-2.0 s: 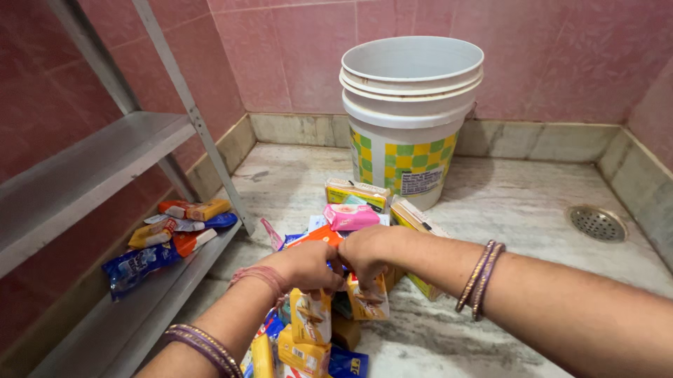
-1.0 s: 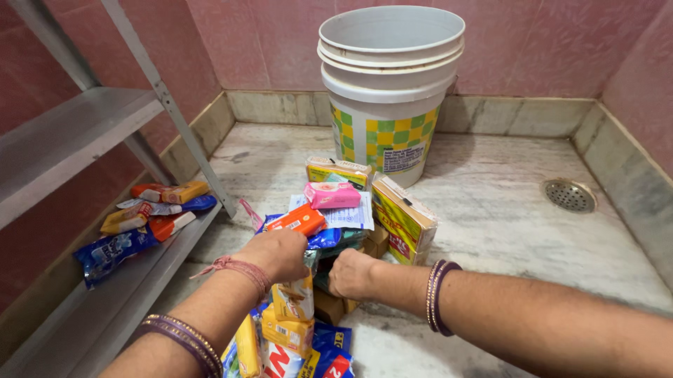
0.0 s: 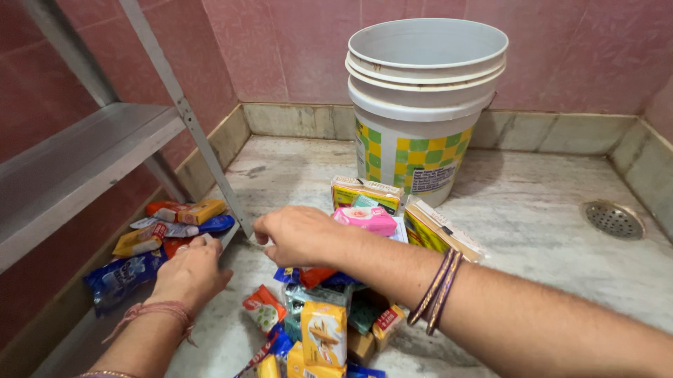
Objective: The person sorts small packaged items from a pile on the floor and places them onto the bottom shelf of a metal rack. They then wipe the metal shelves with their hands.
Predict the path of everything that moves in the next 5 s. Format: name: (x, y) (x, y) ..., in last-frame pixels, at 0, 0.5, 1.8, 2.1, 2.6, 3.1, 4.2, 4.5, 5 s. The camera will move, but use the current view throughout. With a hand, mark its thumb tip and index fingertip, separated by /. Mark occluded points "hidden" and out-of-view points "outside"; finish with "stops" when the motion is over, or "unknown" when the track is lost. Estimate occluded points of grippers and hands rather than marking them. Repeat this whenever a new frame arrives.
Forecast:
yellow wrapped soap bar: (201, 211) (201, 211) (202, 213) (198, 219) (236, 228) (296, 221) (410, 293) (414, 298) (403, 300)
left hand: (228, 278)/(217, 251) (224, 231)/(185, 202) (201, 223)/(173, 202) (189, 217)/(162, 198) (224, 216)/(193, 192) (285, 192)/(276, 212) (399, 287)/(393, 285) (394, 299)/(398, 289) (396, 301)/(401, 294)
right hand: (273, 253)/(264, 241) (254, 246)/(249, 234) (260, 225)/(254, 223) (257, 227)/(252, 225) (256, 249)/(246, 215) (305, 240)/(307, 216) (425, 294)/(407, 278) (425, 291)/(417, 277) (415, 289)/(415, 284)

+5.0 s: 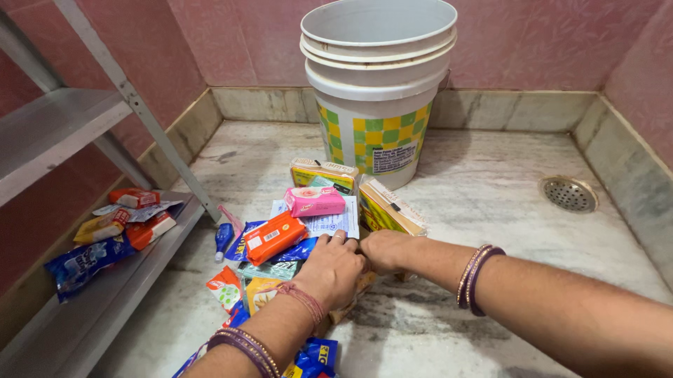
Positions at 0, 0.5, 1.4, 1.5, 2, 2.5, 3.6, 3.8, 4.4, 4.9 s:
small blue bottle with white cap: (223, 238) (223, 238) (223, 238) (223, 238) (226, 238) (223, 243) (302, 252) (326, 283) (341, 312) (332, 330)
left hand: (350, 279)/(357, 272) (323, 256)/(323, 251) (218, 276)/(209, 258) (218, 279)/(209, 258) (248, 266)/(239, 259) (215, 247)/(213, 247) (266, 226)/(269, 222) (299, 260)/(305, 255) (313, 286)/(314, 281) (300, 299)/(309, 292)
right hand: (377, 268)/(378, 262) (379, 284)/(401, 273) (219, 243)/(220, 223) (216, 240)/(221, 220) (224, 236)/(225, 217) (227, 223)/(223, 209) (280, 245)/(285, 232) (310, 280)/(312, 266) (344, 307)/(335, 291) (341, 326)/(338, 317)

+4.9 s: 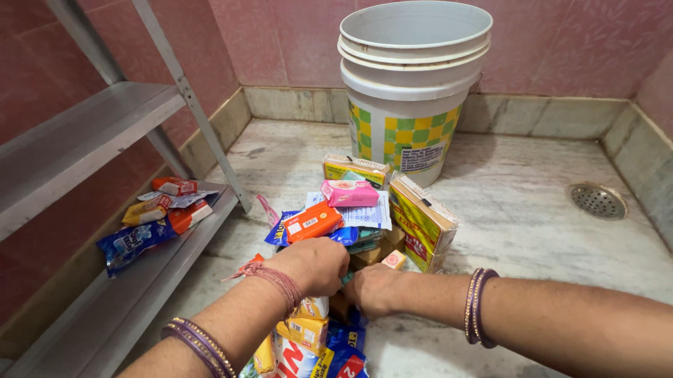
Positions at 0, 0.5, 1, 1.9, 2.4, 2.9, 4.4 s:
blue detergent packet with white back: (136, 244) (136, 244) (136, 244) (130, 242) (130, 245) (131, 245) (243, 185)
left hand: (331, 281)/(339, 276) (318, 273)/(327, 267) (278, 249)/(279, 247) (176, 270)/(177, 254) (183, 270)/(169, 240) (176, 270)/(170, 247) (234, 174)/(239, 143)
right hand: (365, 312)/(361, 304) (366, 309)/(361, 297) (318, 267)/(324, 261) (223, 240)/(215, 223) (235, 241)/(226, 226) (240, 242)/(232, 229) (250, 161)/(246, 142)

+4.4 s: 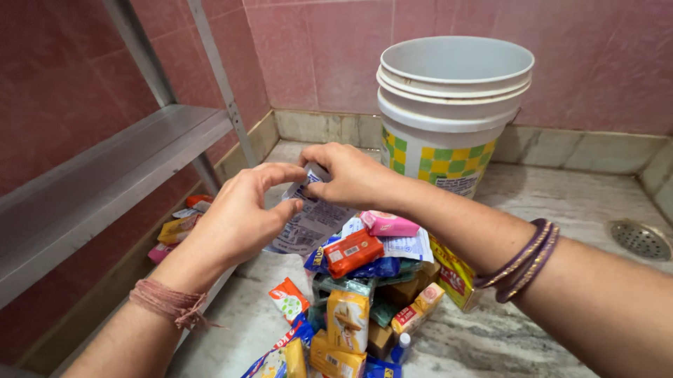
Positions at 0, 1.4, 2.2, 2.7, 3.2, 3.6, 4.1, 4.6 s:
blue detergent packet with white back: (308, 217) (433, 321) (431, 334) (453, 351) stops
left hand: (297, 205)/(302, 176) (397, 291)/(395, 267) (376, 280)/(377, 261) (357, 275)/(352, 258) (294, 265)/(293, 252) (255, 292)/(251, 278) (242, 279)/(224, 251) (242, 269)/(213, 236)
right hand: (309, 192)/(305, 174) (418, 292)/(411, 288) (411, 289)/(407, 286) (378, 277)/(382, 278) (316, 239)/(306, 239) (295, 246)/(282, 244) (263, 277)/(255, 259) (269, 278)/(267, 258)

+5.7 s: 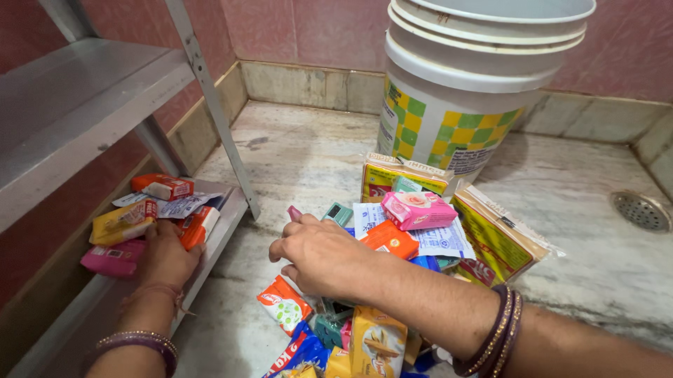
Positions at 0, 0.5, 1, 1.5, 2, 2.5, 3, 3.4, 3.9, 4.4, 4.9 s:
orange and white soap bar: (199, 227) (215, 235) (267, 234) (304, 220) (278, 263) (271, 292) (295, 294) stops
yellow soap bar with red end: (123, 223) (123, 223) (123, 223) (123, 223) (123, 223) (123, 223) (123, 223) (123, 223) (123, 223) (109, 226) (115, 221)
left hand: (201, 247)/(176, 231) (222, 249)/(185, 228) (249, 236)/(239, 229) (276, 182)/(267, 201) (273, 222)/(262, 234) (273, 261)/(240, 264) (301, 284)/(283, 289) (264, 287)/(247, 284) (210, 277)/(180, 242) (182, 245)/(146, 201) (166, 238)/(140, 206)
right hand: (289, 276)/(277, 260) (305, 266)/(286, 258) (321, 219)/(295, 210) (297, 231)/(278, 192) (275, 248)/(261, 221) (300, 240)/(285, 231) (303, 237)/(288, 236) (296, 233)/(281, 234) (261, 236)/(238, 227) (255, 236)/(232, 225) (271, 240)/(251, 231)

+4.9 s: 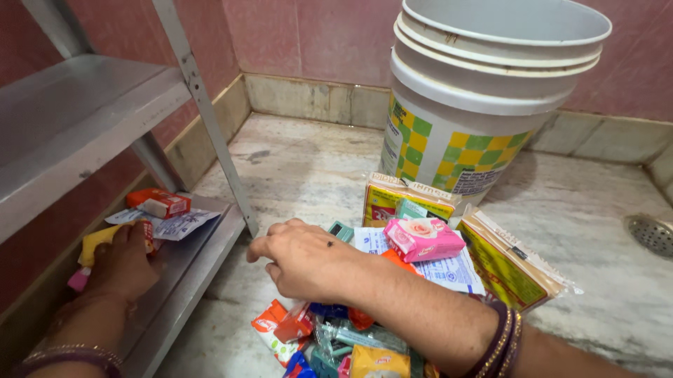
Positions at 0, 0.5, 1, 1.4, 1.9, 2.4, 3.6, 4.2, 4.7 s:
yellow soap bar with red end: (114, 240) (112, 264) (144, 274) (188, 276) (384, 309) (407, 309) (403, 330) stops
pink wrapped soap bar: (81, 279) (81, 279) (81, 279) (81, 279) (81, 279) (81, 279) (81, 279) (99, 283) (102, 282)
left hand: (165, 257)/(140, 223) (160, 266)/(167, 251) (169, 271)/(156, 254) (199, 233)/(183, 231) (298, 208)/(302, 220) (336, 239)/(314, 218) (220, 290)/(204, 279) (157, 300)/(109, 274) (138, 294)/(91, 289)
right hand: (272, 272)/(251, 261) (277, 291)/(257, 283) (280, 304)/(260, 296) (280, 253)/(249, 208) (358, 247)/(353, 234) (378, 268)/(394, 259) (283, 283)/(254, 263) (241, 310)/(219, 295) (256, 293)/(233, 287)

